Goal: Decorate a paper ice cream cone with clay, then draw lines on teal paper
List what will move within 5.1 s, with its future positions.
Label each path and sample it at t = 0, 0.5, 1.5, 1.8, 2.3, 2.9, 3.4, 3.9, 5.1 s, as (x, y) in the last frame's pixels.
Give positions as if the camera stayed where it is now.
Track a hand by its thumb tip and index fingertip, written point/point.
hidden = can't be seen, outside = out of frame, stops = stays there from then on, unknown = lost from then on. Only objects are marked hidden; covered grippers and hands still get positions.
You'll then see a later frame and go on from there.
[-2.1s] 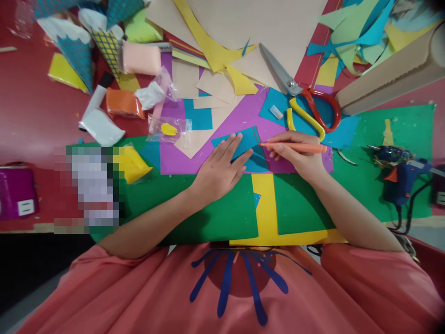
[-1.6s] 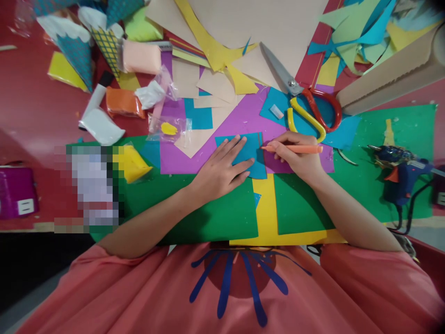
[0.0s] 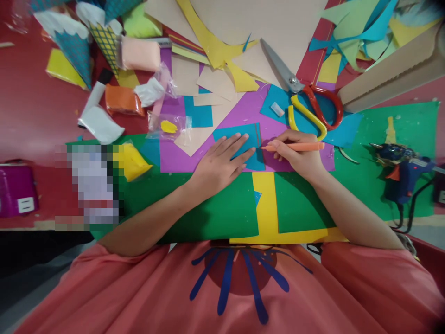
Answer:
orange marker pen: (293, 148) (291, 149) (292, 153) (292, 154) (291, 157) (292, 157) (306, 144) (306, 143) (298, 144)
teal paper quarter circle: (245, 146) (245, 146) (245, 146) (244, 146) (245, 146) (245, 146) (250, 155) (255, 166) hidden
left hand: (243, 165)/(255, 151) (243, 165)/(255, 151) (243, 165)/(255, 152) (243, 165)/(255, 152) (243, 165)/(255, 152) (243, 165)/(255, 152) (244, 168)/(258, 155) (252, 182)/(261, 166) unknown
right hand: (269, 142)/(269, 151) (267, 145)/(268, 153) (264, 151)/(269, 161) (264, 153)/(268, 162) (264, 161)/(270, 168) (264, 160)/(270, 167) (286, 134)/(272, 130) (286, 129)/(276, 133) (270, 138)/(280, 150)

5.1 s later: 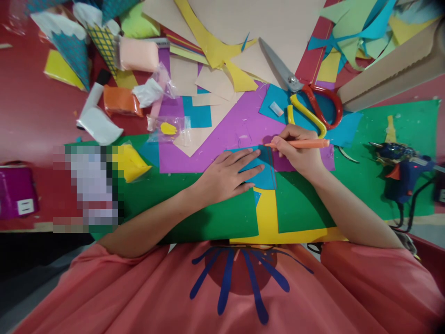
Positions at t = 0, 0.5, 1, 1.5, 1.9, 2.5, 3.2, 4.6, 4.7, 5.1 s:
teal paper quarter circle: hidden (255, 166) (251, 157) (252, 158) (251, 158) (251, 158) (249, 151) (249, 151) (249, 151) (247, 148)
right hand: (269, 138)/(280, 150) (270, 141)/(281, 153) (269, 138)/(275, 148) (267, 140)/(274, 149) (269, 142)/(279, 152) (268, 142)/(278, 152) (268, 141)/(270, 148) (264, 146)/(271, 157) (266, 143)/(272, 155) (265, 143)/(270, 153)

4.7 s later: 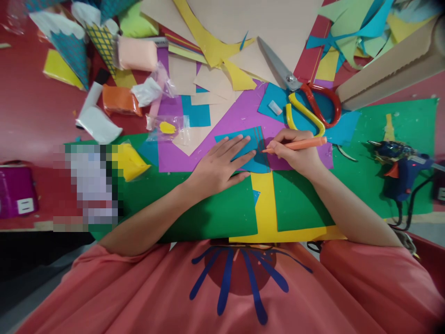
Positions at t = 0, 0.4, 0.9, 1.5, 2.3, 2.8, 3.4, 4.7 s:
teal paper quarter circle: (248, 150) (246, 147) (246, 146) (246, 147) (243, 142) stops
right hand: (265, 142)/(271, 153) (264, 142)/(269, 152) (262, 147)/(270, 157) (264, 144)/(268, 152) (262, 144)/(268, 153) (263, 147)/(270, 157) (262, 146)/(269, 155) (263, 153)/(271, 162)

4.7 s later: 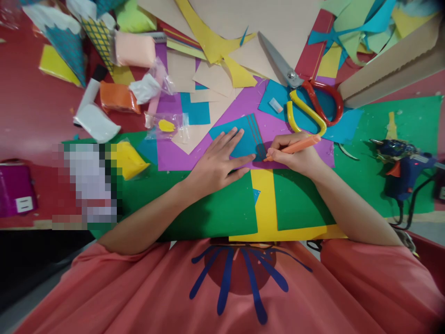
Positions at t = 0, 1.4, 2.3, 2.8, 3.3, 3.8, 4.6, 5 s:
orange marker pen: (293, 148) (301, 139) (296, 142) (294, 143) (294, 143) (298, 143) (292, 144) (294, 145)
teal paper quarter circle: (243, 140) (244, 142) (256, 168) (256, 168) (256, 168) (256, 168) (254, 160) (254, 161)
left hand: (246, 169)/(254, 157) (246, 171)/(253, 158) (253, 188)/(263, 169) (253, 188)/(263, 168) (253, 188)/(263, 168) (253, 187)/(263, 168) (251, 181)/(259, 162) (251, 181)/(260, 162)
right hand: (264, 151)/(271, 160) (276, 128)/(268, 133) (268, 136)/(275, 149) (265, 137)/(274, 150) (266, 137)/(274, 150) (268, 138)/(277, 151) (263, 138)/(271, 149) (265, 141)/(276, 153)

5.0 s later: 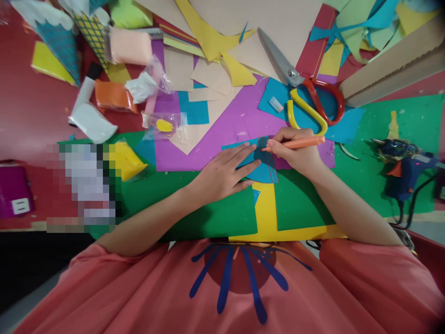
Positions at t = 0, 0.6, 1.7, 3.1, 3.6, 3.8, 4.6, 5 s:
teal paper quarter circle: (254, 161) (254, 160) (253, 156) (252, 152) (252, 152) (252, 152) (248, 141) (248, 141)
left hand: (251, 181)/(260, 162) (251, 181)/(260, 162) (250, 179)/(259, 158) (249, 177)/(256, 154) (249, 177)/(255, 155) (249, 177)/(256, 153) stops

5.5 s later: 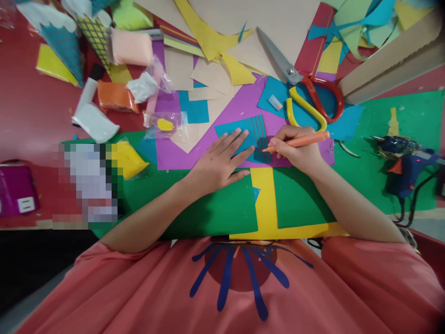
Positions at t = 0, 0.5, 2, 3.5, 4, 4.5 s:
teal paper quarter circle: (248, 140) (248, 140) (248, 140) (255, 161) stops
left hand: (247, 173)/(254, 149) (248, 173)/(254, 150) (246, 171)/(254, 149) (247, 173)/(255, 159) stops
right hand: (265, 140)/(277, 153) (264, 145)/(276, 155) (264, 143)/(274, 154) (266, 134)/(267, 141) (267, 134)/(266, 142) (268, 137)/(268, 147)

